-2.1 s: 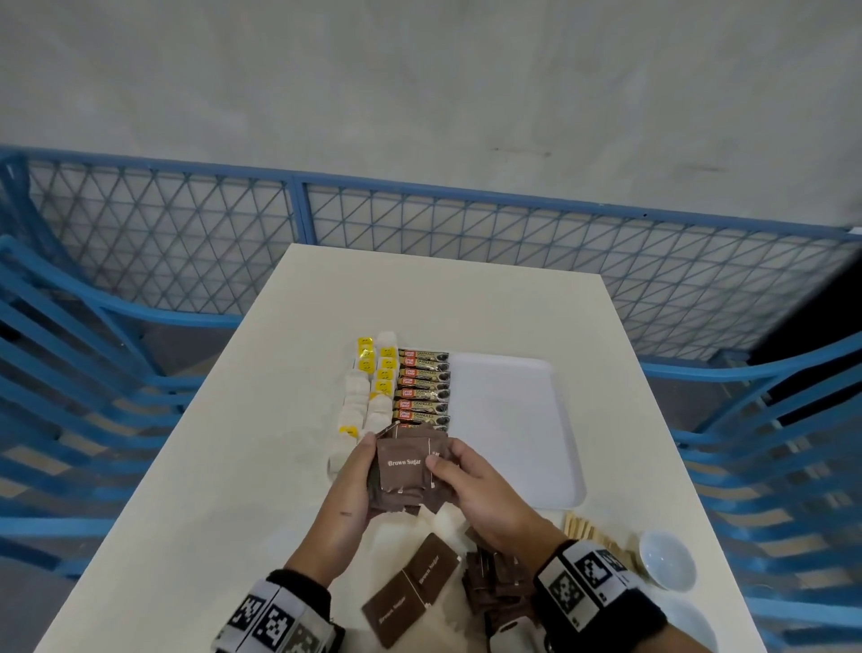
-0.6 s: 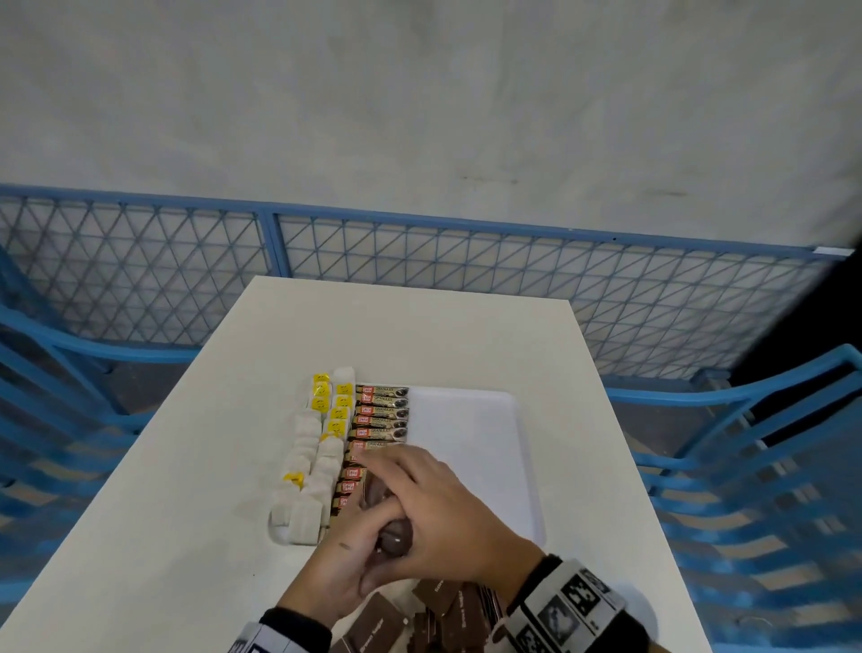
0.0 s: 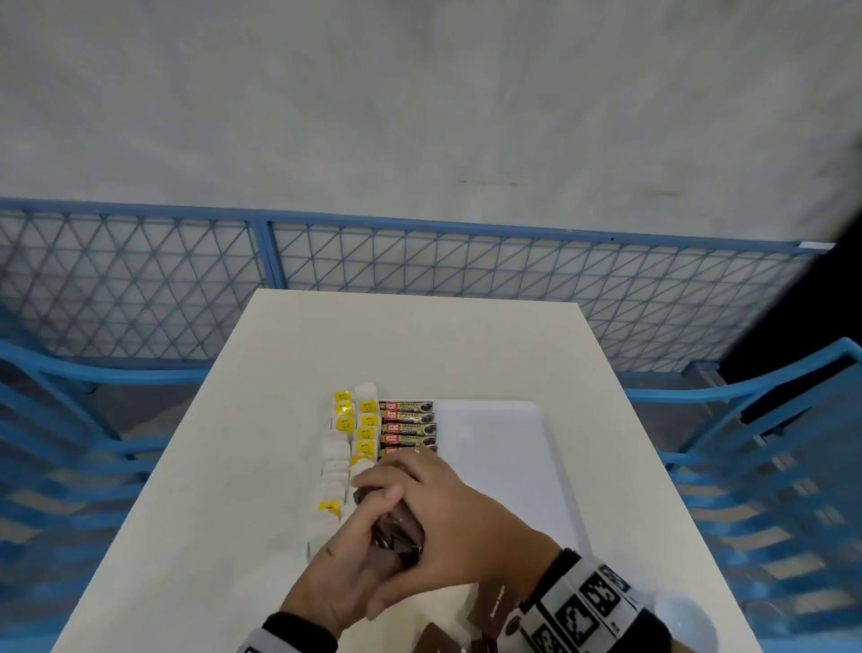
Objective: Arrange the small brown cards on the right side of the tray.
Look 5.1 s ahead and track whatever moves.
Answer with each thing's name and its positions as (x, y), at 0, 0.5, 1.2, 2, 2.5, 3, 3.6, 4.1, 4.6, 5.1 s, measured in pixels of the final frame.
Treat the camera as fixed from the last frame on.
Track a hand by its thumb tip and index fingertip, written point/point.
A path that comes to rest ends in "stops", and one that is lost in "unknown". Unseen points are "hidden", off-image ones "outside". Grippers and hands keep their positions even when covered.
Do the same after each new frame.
stack of brown sugar packets: (393, 525) (417, 522) (422, 477) (417, 485) (378, 478) (369, 471) (387, 471) (393, 470) (378, 464) (379, 463)
brown sugar packet: hidden hidden hidden (438, 431) (455, 385) (445, 386) (443, 376) stops
left hand: (422, 498)/(438, 487) (417, 481)/(446, 483) (443, 471)/(441, 443) (430, 496)/(438, 474) (383, 474)/(388, 457) (377, 472)/(382, 452) (394, 466)/(397, 448) (403, 466)/(406, 447) (400, 463)/(399, 438) (395, 463)/(397, 440)
right hand: (369, 604)/(355, 482) (400, 567)/(383, 489) (444, 470)/(451, 465) (448, 460)/(440, 452) (468, 407)/(473, 399) (459, 403)/(467, 399) (443, 397)/(451, 402) (416, 462)/(413, 450) (490, 411)/(493, 404) (490, 400)/(496, 395)

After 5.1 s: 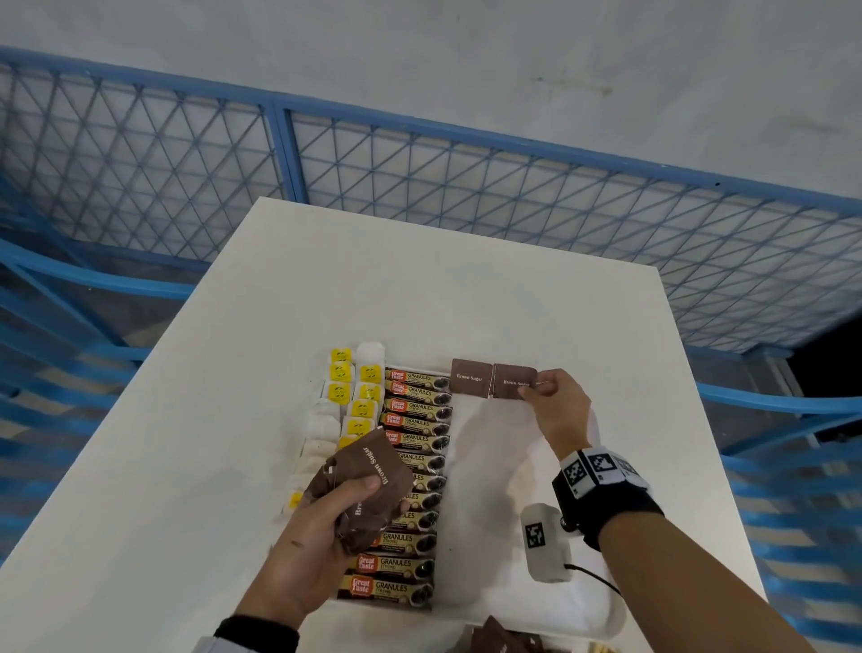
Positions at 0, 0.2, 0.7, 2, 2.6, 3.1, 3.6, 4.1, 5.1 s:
stack of brown sugar packets: (362, 486) (367, 486) (380, 491) (358, 504) (360, 495) (367, 491) (372, 489) (369, 502) (371, 504)
brown sugar packet: hidden hidden hidden (443, 437) (472, 385) (469, 388) stops
brown sugar packet: hidden hidden hidden hidden hidden hidden hidden (421, 492) (512, 392)
left hand: (382, 500)/(394, 445) (386, 501)/(395, 445) (412, 495)/(405, 449) (375, 482)/(395, 454) (373, 486)/(383, 445) (384, 483)/(387, 446) (396, 479)/(402, 447) (399, 505)/(406, 474) (396, 506)/(402, 459)
right hand: (525, 388)/(534, 382) (522, 388)/(539, 376) (438, 440)/(432, 452) (455, 458)/(462, 451) (483, 396)/(492, 389) (481, 394)/(503, 385) (403, 472)/(409, 476) (426, 484)/(419, 461) (523, 400)/(531, 399)

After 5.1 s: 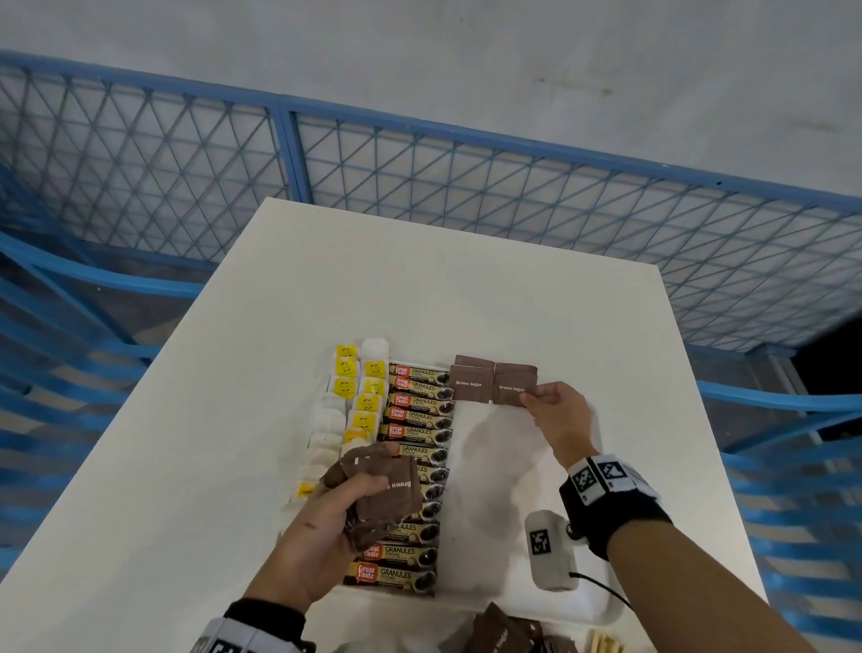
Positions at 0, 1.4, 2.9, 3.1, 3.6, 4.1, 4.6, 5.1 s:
stack of brown sugar packets: (376, 491) (361, 512) (374, 492) (388, 498) (387, 517) (391, 508) stops
brown sugar packet: hidden (451, 464) (471, 391) stops
brown sugar packet: hidden hidden hidden hidden (447, 510) (507, 423) (519, 398) (517, 397)
left hand: (400, 493)/(406, 449) (379, 484)/(387, 457) (400, 490)/(400, 458) (426, 510)/(411, 461) (418, 499)/(421, 473) (404, 494)/(421, 467) (404, 495)/(412, 462) (415, 498)/(416, 467)
right hand: (524, 395)/(532, 394) (482, 431)/(454, 444) (475, 390)/(477, 395) (423, 450)/(419, 463) (444, 506)/(448, 497) (511, 434)/(506, 422) (528, 404)/(536, 402) (524, 398)/(545, 390)

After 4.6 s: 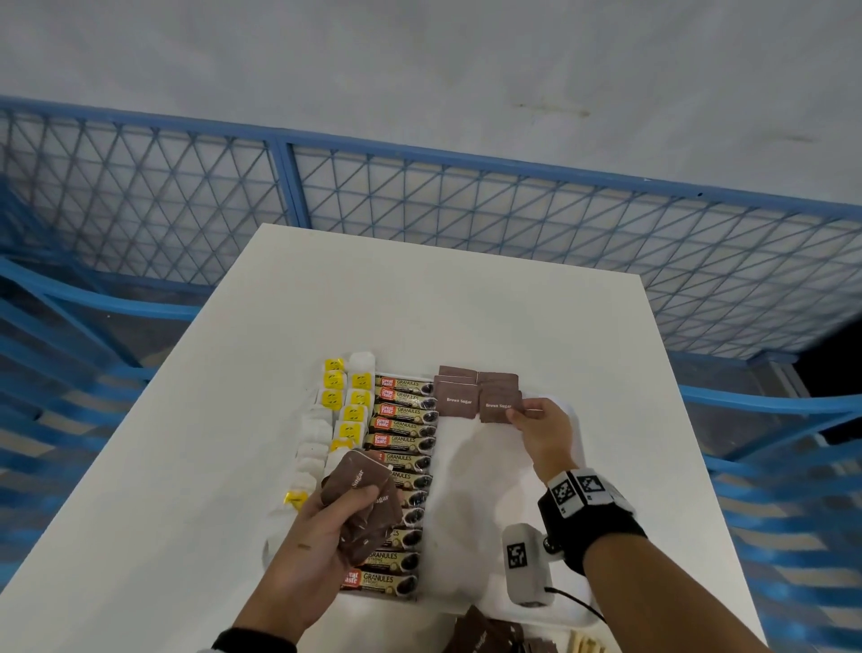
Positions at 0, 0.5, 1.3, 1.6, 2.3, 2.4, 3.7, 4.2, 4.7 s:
stack of brown sugar packets: (361, 502) (364, 503) (336, 530) (330, 522) (333, 512) (334, 512) (356, 528) (355, 528) (366, 531)
brown sugar packet: hidden hidden (407, 477) (464, 413) (456, 403) stops
left hand: (379, 495)/(389, 465) (389, 498)/(393, 470) (362, 516)/(365, 477) (336, 513)/(352, 477) (348, 502)/(348, 464) (350, 500)/(347, 464) (369, 519)/(373, 481) (376, 519)/(378, 489) (389, 523)/(387, 492)
right hand: (510, 411)/(517, 408) (505, 405)/(524, 397) (421, 485)/(416, 477) (470, 427)/(476, 421) (463, 412)/(482, 401) (462, 412)/(485, 400) (510, 440)/(516, 433) (507, 418)/(521, 413) (404, 486)/(400, 507)

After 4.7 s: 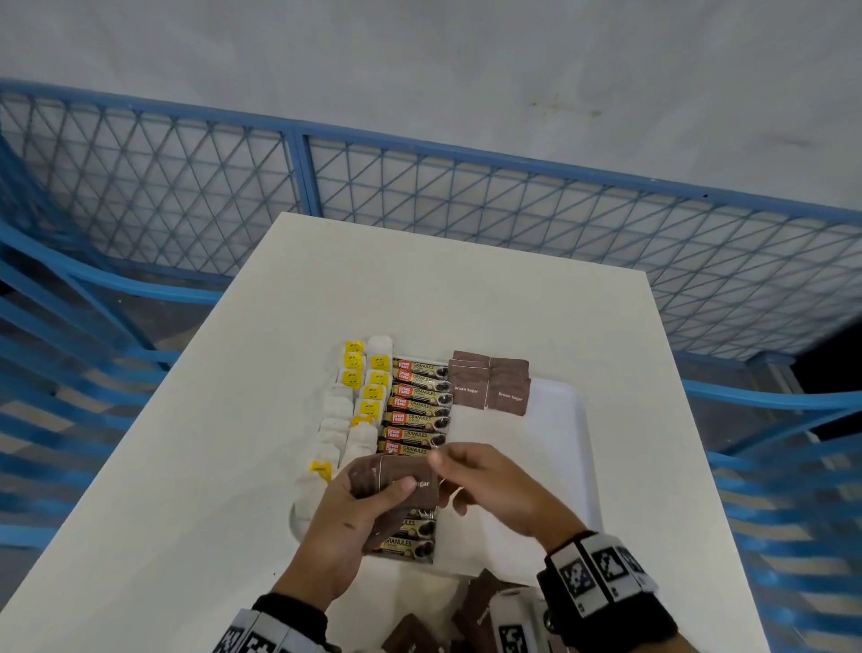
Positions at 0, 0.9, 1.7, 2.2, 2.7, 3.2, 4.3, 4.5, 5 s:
stack of brown sugar packets: (392, 493) (364, 500) (376, 490) (391, 502) (402, 510) (406, 504) (405, 520) (410, 509) hidden
brown sugar packet: hidden hidden hidden (414, 474) (462, 448) (513, 404) stops
brown sugar packet: hidden hidden hidden hidden hidden hidden (474, 478) (471, 510) (488, 495)
left hand: (415, 485)/(409, 460) (379, 501)/(382, 462) (392, 488)/(388, 459) (424, 497)/(419, 469) (416, 497)/(430, 483) (417, 496)/(420, 474) (407, 497)/(430, 465) (417, 487)/(433, 446) (445, 467)/(444, 459)
right hand: (427, 453)/(422, 474) (488, 416)/(491, 409) (473, 399)/(481, 403) (430, 468)/(427, 458) (477, 454)/(479, 449) (519, 414)/(528, 415) (468, 481)/(463, 474) (464, 514)/(454, 502) (476, 497)/(458, 479)

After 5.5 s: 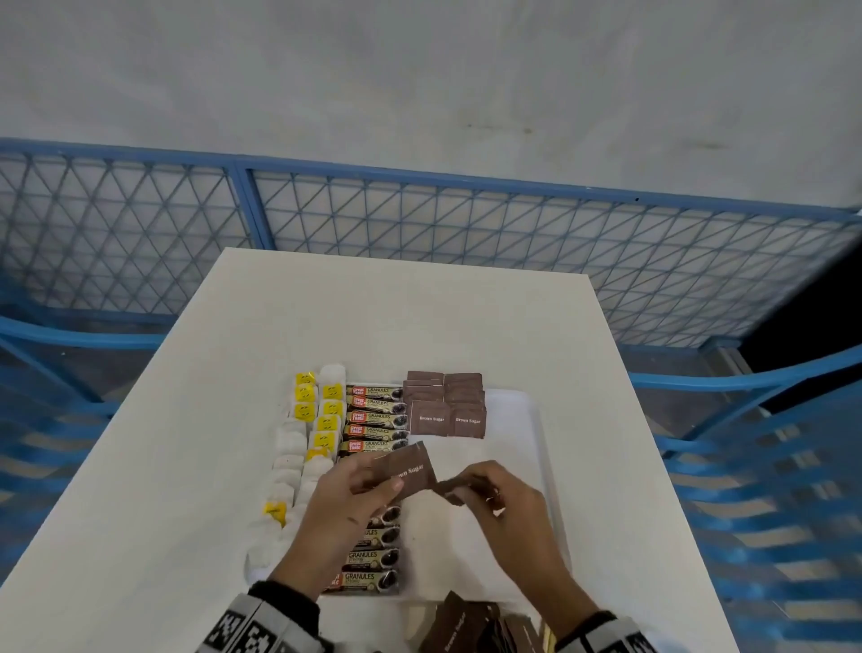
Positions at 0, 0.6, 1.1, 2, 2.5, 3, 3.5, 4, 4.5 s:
brown sugar packet: (462, 486) (471, 422) (469, 422) (467, 437) stops
brown sugar packet: (405, 471) (427, 432) (433, 425) (426, 434) stops
brown sugar packet: hidden hidden hidden (450, 639) (444, 624) (373, 637) outside stops
brown sugar packet: hidden hidden hidden hidden hidden hidden (472, 648) outside (522, 622)
left hand: (398, 484)/(394, 458) (422, 436)/(420, 429) (425, 417)/(416, 407) outside/(377, 647) outside (333, 600)/(380, 624) outside outside outside
right hand: (456, 488)/(454, 489) (476, 434)/(481, 429) (477, 430)/(491, 422) (450, 625)/(489, 613) (438, 637)/(451, 616) outside/(366, 642) outside/(465, 595) outside/(473, 624) (549, 626)/(515, 592)

